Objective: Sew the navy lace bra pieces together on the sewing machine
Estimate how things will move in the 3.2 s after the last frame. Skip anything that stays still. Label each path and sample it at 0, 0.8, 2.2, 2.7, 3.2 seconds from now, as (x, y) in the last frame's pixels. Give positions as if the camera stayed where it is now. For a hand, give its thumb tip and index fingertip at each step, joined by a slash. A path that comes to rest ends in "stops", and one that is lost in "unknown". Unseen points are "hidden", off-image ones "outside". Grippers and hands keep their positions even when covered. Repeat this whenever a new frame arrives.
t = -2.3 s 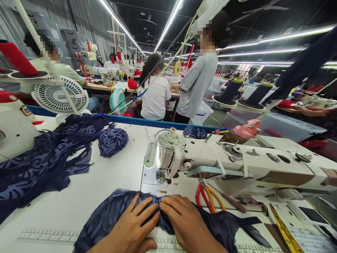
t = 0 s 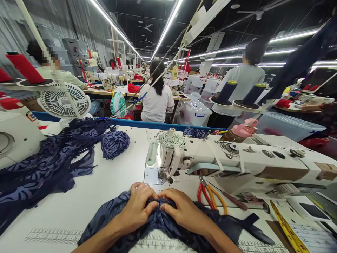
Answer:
left hand: (156, 201)/(156, 202) (154, 199)/(154, 204) outside/(161, 225) (159, 249)/(157, 226) (138, 226)/(146, 219)
right hand: (165, 204)/(160, 200) (162, 205)/(162, 205) (165, 206)/(158, 206) (177, 218)/(166, 214) (192, 230)/(174, 219)

